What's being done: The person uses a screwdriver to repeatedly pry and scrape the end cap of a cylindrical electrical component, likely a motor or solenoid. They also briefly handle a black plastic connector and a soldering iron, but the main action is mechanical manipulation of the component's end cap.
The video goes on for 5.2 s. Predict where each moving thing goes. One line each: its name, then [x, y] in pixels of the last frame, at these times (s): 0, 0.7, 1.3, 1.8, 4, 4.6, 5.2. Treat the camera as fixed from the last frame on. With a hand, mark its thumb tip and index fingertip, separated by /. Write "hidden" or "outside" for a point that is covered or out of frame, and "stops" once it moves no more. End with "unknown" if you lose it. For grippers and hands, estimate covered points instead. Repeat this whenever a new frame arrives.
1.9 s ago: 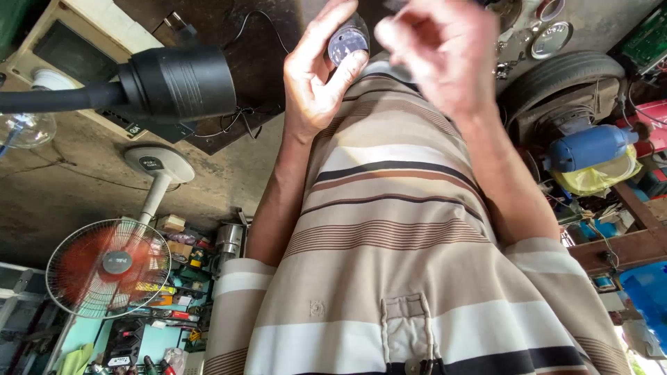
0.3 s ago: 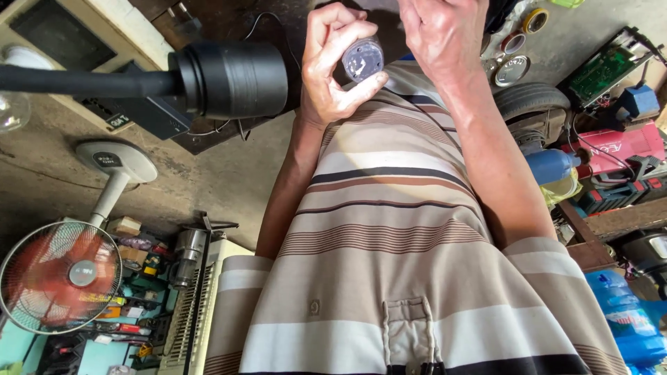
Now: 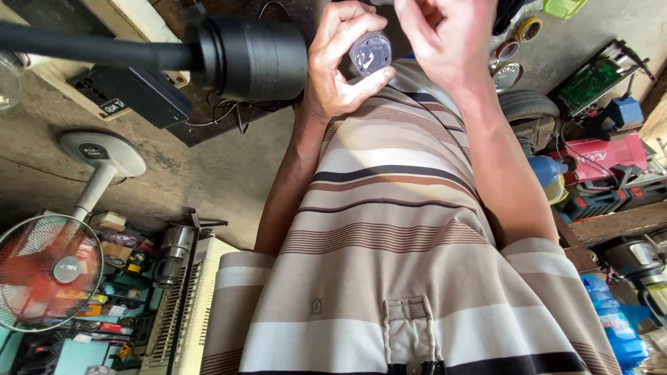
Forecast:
yellow and orange screwdriver: hidden hidden hidden hidden [490, 15] [441, 111] [431, 106]
left hand: [394, 68]/[381, 21] [387, 67]/[381, 36] [391, 66]/[383, 31] [390, 65]/[378, 31] [391, 68]/[379, 24] stops
right hand: outside/[422, 29] [374, 39]/[372, 49] [390, 43]/[380, 43] [374, 28]/[390, 53] outside [451, 136]/[475, 121] [442, 118]/[462, 107]

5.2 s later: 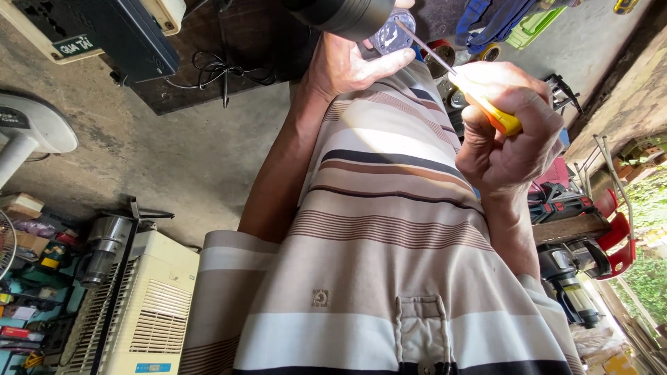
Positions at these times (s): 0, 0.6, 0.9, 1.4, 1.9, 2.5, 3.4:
yellow and orange screwdriver: [469, 91] [450, 96] [437, 76] [431, 71] [448, 72] [442, 64] [451, 64]
left hand: [409, 52]/[407, 4] [412, 53]/[406, 17] [412, 50]/[408, 13] [411, 56]/[393, 41] [411, 56]/[398, 26] [410, 54]/[393, 35] [410, 53]/[397, 30]
right hand: [478, 104]/[501, 94] [451, 122]/[473, 112] [444, 96]/[452, 100] [450, 76]/[436, 81] [427, 78]/[480, 101] [460, 71]/[461, 67] [426, 67]/[481, 73]

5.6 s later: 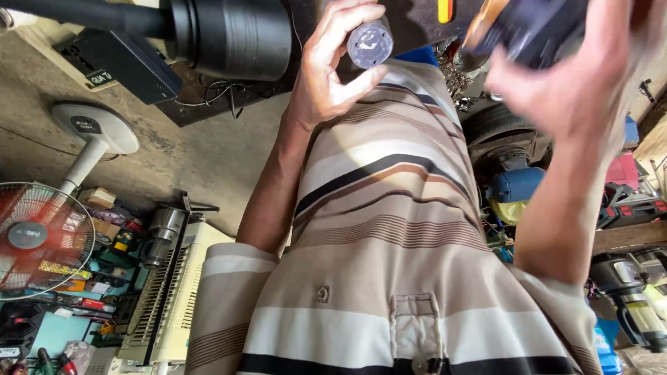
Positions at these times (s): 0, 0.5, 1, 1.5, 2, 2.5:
black multi-lens headlamp with blue strap: hidden [414, 139] [405, 135] [411, 131] [423, 132] [442, 139]
left hand: [381, 67]/[380, 13] [387, 68]/[373, 24] [389, 70]/[368, 24] [390, 69]/[366, 47] stops

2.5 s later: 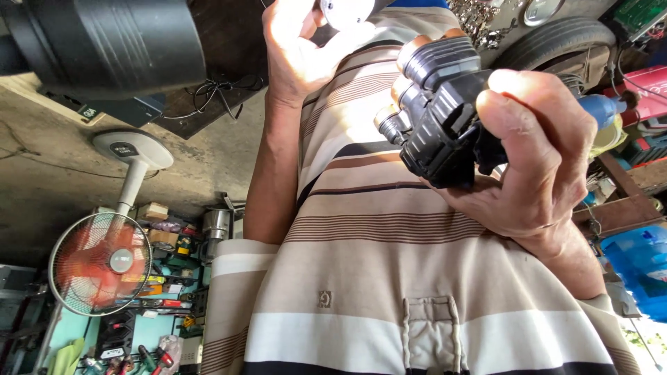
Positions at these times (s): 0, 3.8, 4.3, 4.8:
grey cylindrical motor with end cap: [347, 10] outside outside outside
black multi-lens headlamp with blue strap: [442, 111] hidden [477, 45] [442, 106]
left hand: [375, 26]/[340, 15] [378, 6]/outside [387, 0]/outside outside

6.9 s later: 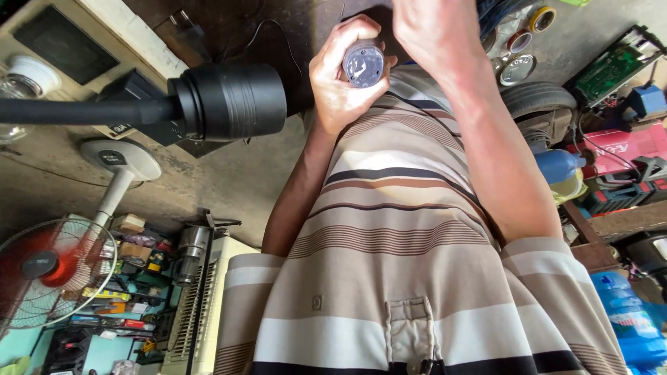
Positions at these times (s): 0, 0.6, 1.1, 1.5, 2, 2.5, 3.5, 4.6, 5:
yellow and orange screwdriver: [433, 20] [433, 20] [433, 20] [433, 20] hidden hidden [450, 139] [418, 129] [425, 125]
left hand: [391, 58]/[377, 35] [391, 59]/[372, 41] [395, 67]/[372, 33] [392, 62]/[373, 35] [391, 59]/[376, 32] [393, 62]/[378, 39] [389, 63]/[379, 35] [387, 67]/[377, 50] [387, 64]/[376, 50]
right hand: outside/[408, 12] [388, 74]/[404, 88] [376, 75]/[413, 62] [383, 67]/[425, 54] [413, 32]/[437, 45] unknown

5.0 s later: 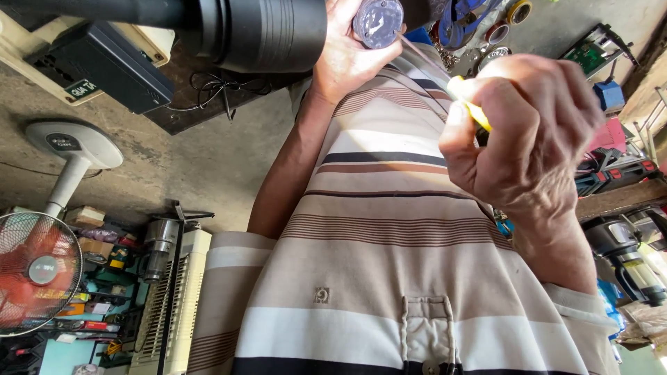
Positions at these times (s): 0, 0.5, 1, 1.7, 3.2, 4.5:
yellow and orange screwdriver: [459, 89] [447, 93] [445, 95] [442, 92] outside hidden
black multi-lens headlamp with blue strap: [464, 19] [464, 19] [464, 19] [464, 19] hidden [436, 103]
left hand: [396, 34]/[386, 16] [396, 32]/[384, 16] [394, 32]/[383, 20] [400, 26]/[381, 19] [404, 31]/outside [408, 24]/[377, 22]
right hand: [457, 108]/[476, 92] [438, 102]/[459, 106] [416, 127]/[470, 108] [424, 111]/[455, 102] unknown

